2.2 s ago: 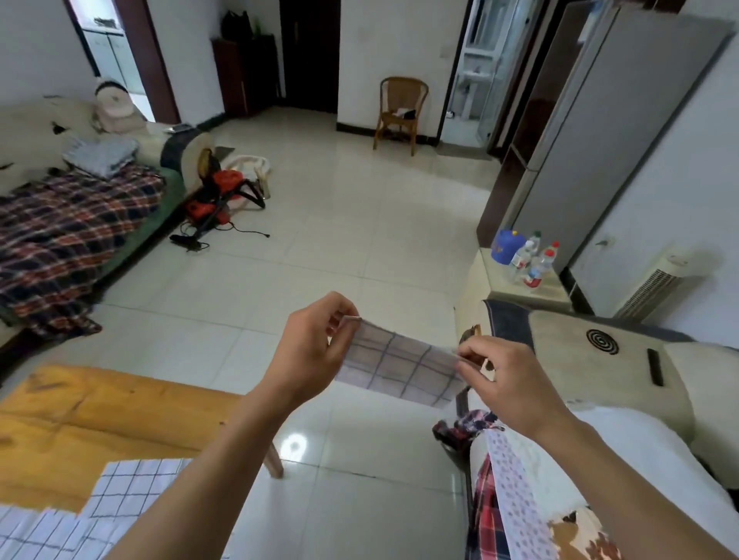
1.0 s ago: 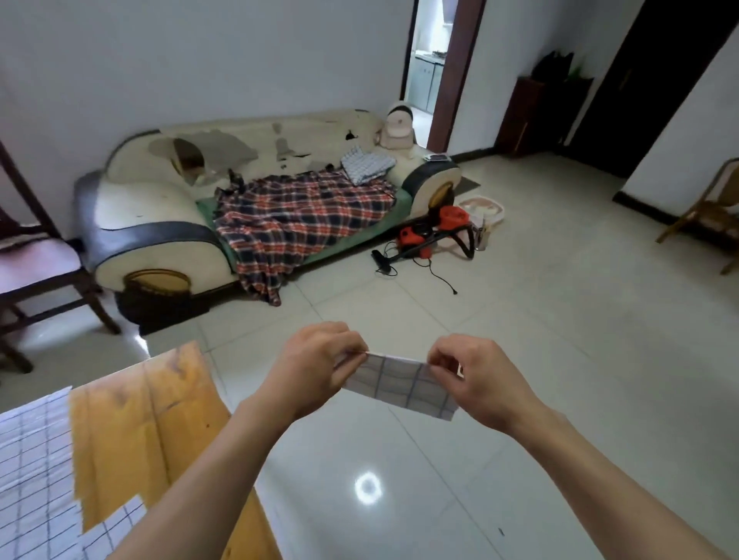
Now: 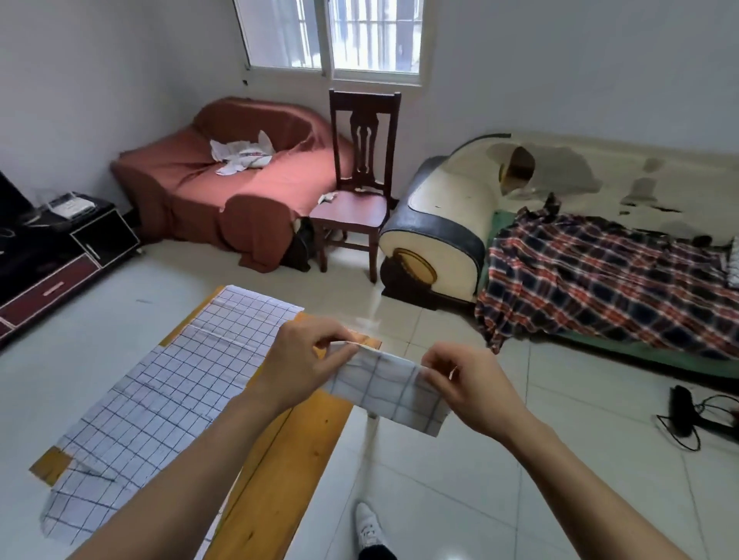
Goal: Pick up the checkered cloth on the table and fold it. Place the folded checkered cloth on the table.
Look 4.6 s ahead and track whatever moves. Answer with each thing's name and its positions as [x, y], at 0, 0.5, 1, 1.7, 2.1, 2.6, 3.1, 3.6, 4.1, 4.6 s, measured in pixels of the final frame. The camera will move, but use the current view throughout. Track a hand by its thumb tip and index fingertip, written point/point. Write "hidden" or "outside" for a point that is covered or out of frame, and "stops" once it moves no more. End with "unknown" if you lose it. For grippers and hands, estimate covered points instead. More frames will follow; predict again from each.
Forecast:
white checkered cloth: [388, 388] [367, 269] [353, 282] [347, 345] [343, 350] stops
left hand: [356, 345]/[354, 345] [340, 260]/[340, 254] [326, 274]/[328, 273] [321, 331]/[320, 330] [313, 334]/[313, 334] [290, 286]/[283, 286] [280, 306]/[261, 309] outside outside outside
right hand: [423, 372]/[427, 377] [392, 256]/[393, 256] [376, 270]/[380, 269] [365, 338]/[366, 336] [356, 324]/[355, 323] [329, 272]/[322, 263] [325, 269]/[304, 253] [287, 426]/[243, 404] outside outside

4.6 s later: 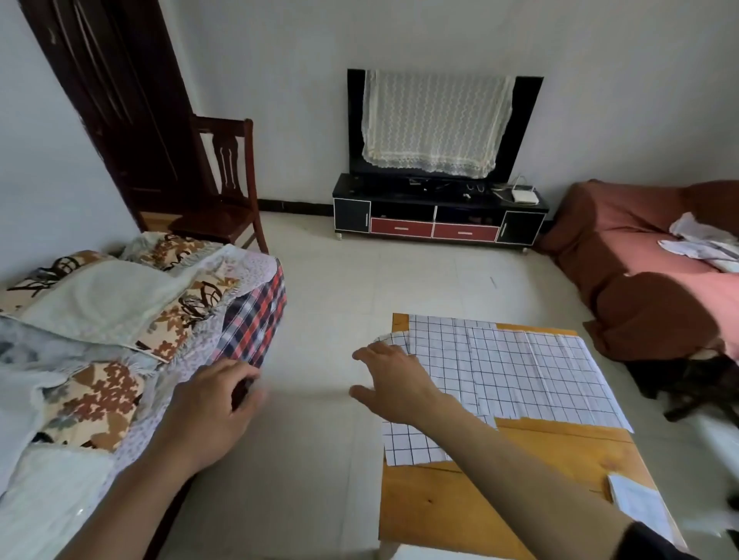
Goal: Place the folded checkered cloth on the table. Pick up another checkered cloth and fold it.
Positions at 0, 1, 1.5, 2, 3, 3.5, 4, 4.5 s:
left hand: [266, 391]/[260, 376] [301, 225]/[304, 223] [366, 185]/[370, 185] [408, 182]/[418, 184] [475, 215]/[483, 220] [501, 242]/[508, 247] [505, 273]/[511, 277] [472, 328]/[495, 337]
right hand: [352, 386]/[356, 350] [344, 246]/[359, 237] [395, 211]/[412, 207] [417, 199]/[437, 201] [461, 241]/[473, 256] [462, 255]/[468, 268] [471, 293]/[477, 305] [474, 341]/[491, 349]

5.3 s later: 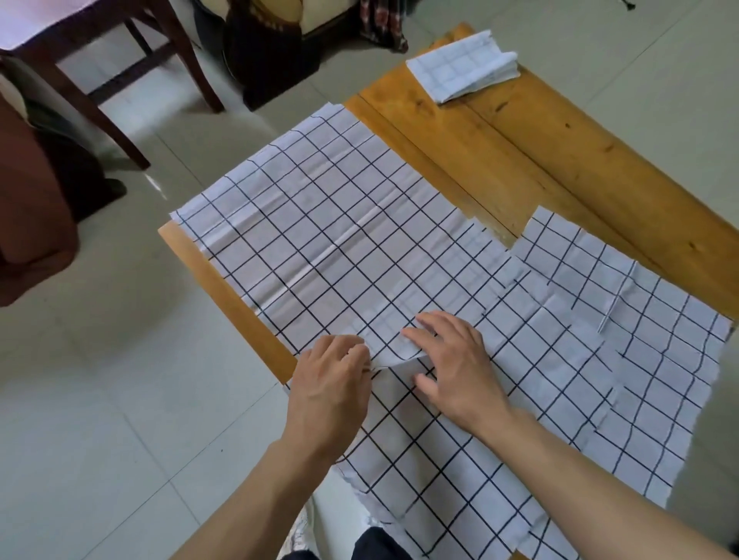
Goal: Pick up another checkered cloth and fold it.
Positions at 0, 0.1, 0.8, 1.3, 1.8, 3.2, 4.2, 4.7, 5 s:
white checkered cloth: [329, 237] [332, 236] [388, 208] [708, 304] outside outside [436, 283] [409, 312] [406, 311]
left hand: [364, 370]/[364, 369] [363, 358]/[364, 358] [111, 147]/[121, 156] unknown
right hand: [414, 376]/[405, 332] [420, 361]/[410, 326] [608, 277]/[622, 276] unknown

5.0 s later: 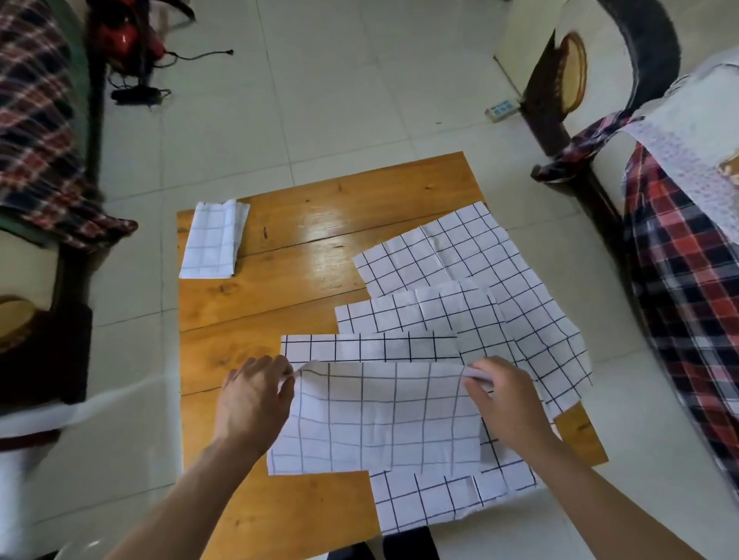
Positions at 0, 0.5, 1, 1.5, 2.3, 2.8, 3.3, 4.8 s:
white checkered cloth: [376, 410] [372, 398] stops
left hand: [286, 385]/[286, 383] [299, 352]/[298, 350] [300, 352]/[290, 330] [298, 379]/[292, 363] [337, 460]/[334, 434] [368, 460]/[360, 433] [373, 464]/[362, 425] [335, 469]/[332, 436]
right hand: [465, 381]/[465, 382] [448, 348]/[447, 353] [448, 353]/[450, 336] [390, 379]/[390, 351] [379, 462]/[381, 410] [376, 451]/[384, 406] [394, 461]/[403, 405] [382, 461]/[372, 422]

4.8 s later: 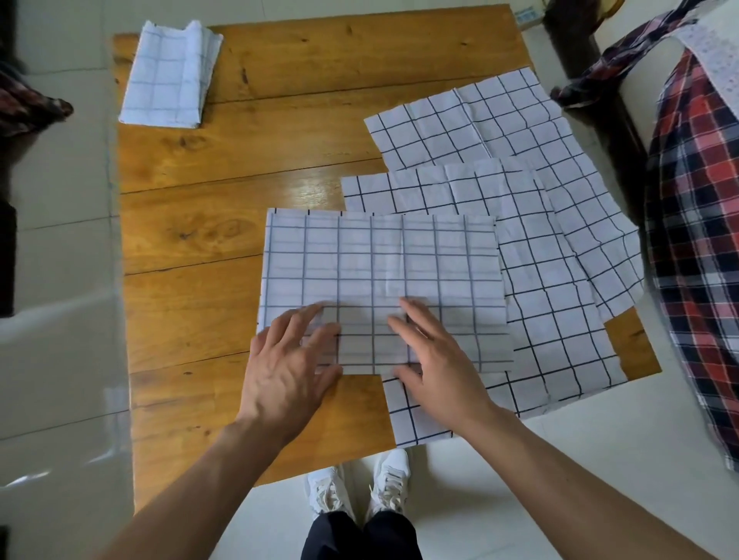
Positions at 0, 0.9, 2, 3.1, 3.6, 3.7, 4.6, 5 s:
white checkered cloth: [385, 291] [385, 289] [415, 275] [351, 313] [366, 336] [366, 333] [361, 296] [362, 264]
left hand: [338, 373]/[335, 332] [262, 391]/[296, 329] [282, 326]/[312, 305] [287, 431]/[287, 418] [295, 413]/[297, 378] [297, 400]/[297, 371] [300, 342]/[296, 327] [289, 306]/[285, 319]
right hand: [399, 365]/[388, 317] [356, 362]/[350, 316] [393, 334]/[378, 324] [433, 358]/[421, 343] [451, 389]/[444, 354] [451, 378]/[444, 349] [454, 322]/[441, 313] [443, 288]/[461, 303]

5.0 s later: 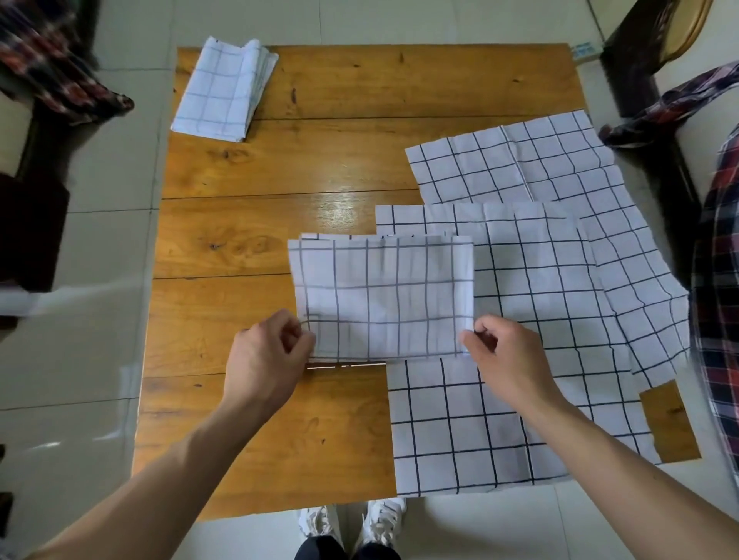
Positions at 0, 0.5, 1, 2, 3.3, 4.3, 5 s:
left hand: [306, 332]/[300, 345] [308, 330]/[291, 316] [303, 331]/[300, 334] [311, 333]/[308, 322] [311, 348]/[329, 312] [387, 342]/[388, 301] [337, 369]/[354, 314]
right hand: [466, 333]/[484, 353] [465, 326]/[471, 338] [463, 318]/[470, 330] [402, 339]/[411, 286] [467, 337]/[455, 283] [462, 342]/[457, 223] [404, 331]/[412, 284]

